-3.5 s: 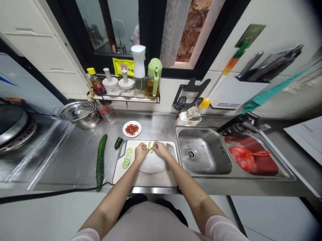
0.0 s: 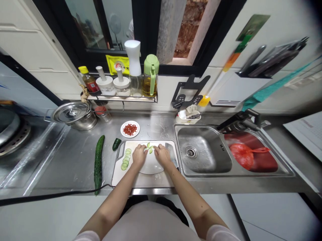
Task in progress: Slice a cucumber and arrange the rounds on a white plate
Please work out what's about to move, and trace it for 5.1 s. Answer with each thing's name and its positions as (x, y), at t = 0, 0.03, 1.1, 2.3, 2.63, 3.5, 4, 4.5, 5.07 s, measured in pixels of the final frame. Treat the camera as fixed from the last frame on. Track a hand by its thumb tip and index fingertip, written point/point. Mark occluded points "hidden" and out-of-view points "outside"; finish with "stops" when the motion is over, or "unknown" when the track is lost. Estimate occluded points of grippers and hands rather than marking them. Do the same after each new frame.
thin cucumber slice: (124, 167) (124, 167) (123, 165) (140, 156) (145, 152) (149, 150) (149, 150) (152, 153) (152, 153)
left hand: (146, 150)/(146, 148) (146, 150)/(146, 148) (124, 166)/(120, 163) (139, 156)/(137, 155) (145, 151)/(143, 148) (147, 151)/(147, 149) stops
right hand: (156, 150)/(153, 146) (156, 150)/(153, 147) (163, 163)/(161, 159) (150, 156)/(148, 155) (148, 150)/(146, 150) (151, 149)/(151, 152) stops

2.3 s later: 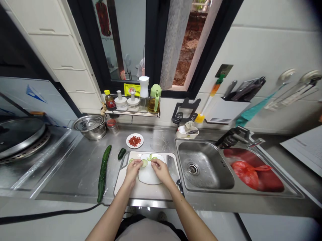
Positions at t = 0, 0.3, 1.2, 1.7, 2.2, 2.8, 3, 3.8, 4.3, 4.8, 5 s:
thin cucumber slice: (144, 163) (149, 157) (152, 155) (152, 155) (155, 158) (154, 158) (153, 159) (159, 169) stops
left hand: (143, 161)/(141, 161) (149, 154)/(147, 153) (151, 155)/(151, 154) (151, 155)/(152, 156) (152, 156)/(153, 156) (151, 157)/(153, 156) (150, 155)/(152, 154) unknown
right hand: (153, 162)/(151, 162) (151, 155)/(150, 156) (154, 153)/(154, 156) (154, 154)/(155, 157) (155, 155)/(156, 157) (154, 155)/(155, 158) (154, 159)/(154, 162) (162, 172)/(161, 173) (163, 169)/(162, 169) (161, 174)/(160, 169) (162, 174)/(161, 169)

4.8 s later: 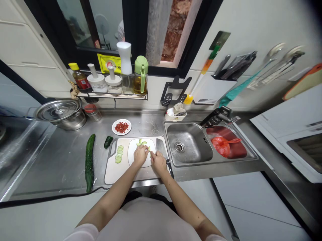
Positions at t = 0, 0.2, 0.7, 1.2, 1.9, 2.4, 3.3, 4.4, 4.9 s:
thin cucumber slice: (118, 160) (118, 160) (118, 160) (118, 160) (118, 160) (118, 160) (118, 160) (118, 159) (124, 156)
left hand: (149, 149)/(148, 149) (149, 150)/(148, 150) (148, 150)/(148, 148) (149, 150)/(148, 148) (149, 150)/(149, 148) (149, 150)/(149, 148) (137, 151)/(138, 149) (118, 161)/(115, 160) (124, 154)/(121, 154)
right hand: (152, 157)/(151, 152) (152, 156)/(151, 152) (151, 156)/(151, 153) (151, 156)/(152, 153) (151, 156)/(152, 152) (152, 156)/(152, 152) (155, 152)/(155, 147) (142, 162)/(140, 159) (141, 158)/(139, 155)

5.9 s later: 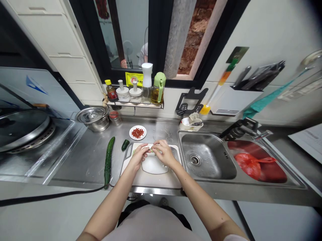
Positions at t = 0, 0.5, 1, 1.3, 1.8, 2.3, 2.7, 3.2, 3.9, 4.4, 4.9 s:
thin cucumber slice: (150, 149) (151, 146) (150, 144) (150, 144) (153, 147) (157, 150) (161, 156) (163, 157) (164, 158) stops
left hand: (149, 146)/(148, 144) (150, 146)/(147, 140) (152, 146)/(147, 139) (152, 146)/(148, 139) (155, 149)/(150, 144) (159, 153)/(155, 150) (159, 157)/(158, 154) (160, 160)/(161, 158) (160, 159)/(161, 159) (162, 158)/(161, 158) (163, 158)/(161, 159)
right hand: (153, 149)/(150, 149) (153, 149)/(151, 148) (153, 149)/(151, 149) (153, 147)/(153, 150) (154, 148)/(156, 150) (159, 152)/(161, 152) (163, 155)/(164, 155) (167, 157)/(165, 157) (167, 157)/(165, 157) (170, 155)/(170, 155) (169, 158)/(169, 159)

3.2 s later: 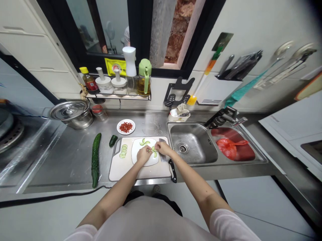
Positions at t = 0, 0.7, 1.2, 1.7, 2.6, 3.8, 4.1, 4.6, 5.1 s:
thin cucumber slice: (123, 155) (123, 155) (123, 155) (123, 155) (123, 155) (122, 155) (120, 157) (127, 150) (138, 146)
left hand: (151, 152)/(151, 150) (150, 151)/(151, 150) (152, 150)/(152, 150) (153, 150)/(152, 151) (153, 150)/(151, 151) (123, 156)/(121, 154) (122, 157)/(119, 155) (127, 151)/(124, 151) (136, 147)/(133, 145)
right hand: (157, 148)/(155, 149) (157, 149)/(155, 149) (160, 146)/(160, 146) (159, 149)/(159, 150) (159, 148)/(159, 149) (145, 165)/(145, 167) (150, 163)/(150, 166) (150, 158)/(150, 161) (143, 145)/(141, 143)

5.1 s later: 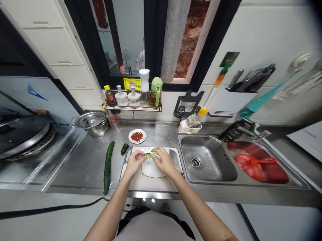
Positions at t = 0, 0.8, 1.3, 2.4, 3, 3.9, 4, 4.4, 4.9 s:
thin cucumber slice: (148, 155) (151, 153) (152, 151) (153, 163) (152, 168) (153, 172) stops
left hand: (146, 156)/(144, 154) (148, 149)/(148, 150) (152, 152)/(147, 146) (154, 165)/(152, 161) (149, 168)/(150, 164) (150, 168)/(152, 167) stops
right hand: (153, 155)/(151, 153) (155, 153)/(152, 152) (154, 156)/(152, 154) (156, 167)/(155, 168) (156, 170)/(154, 171) (156, 174)/(155, 173) stops

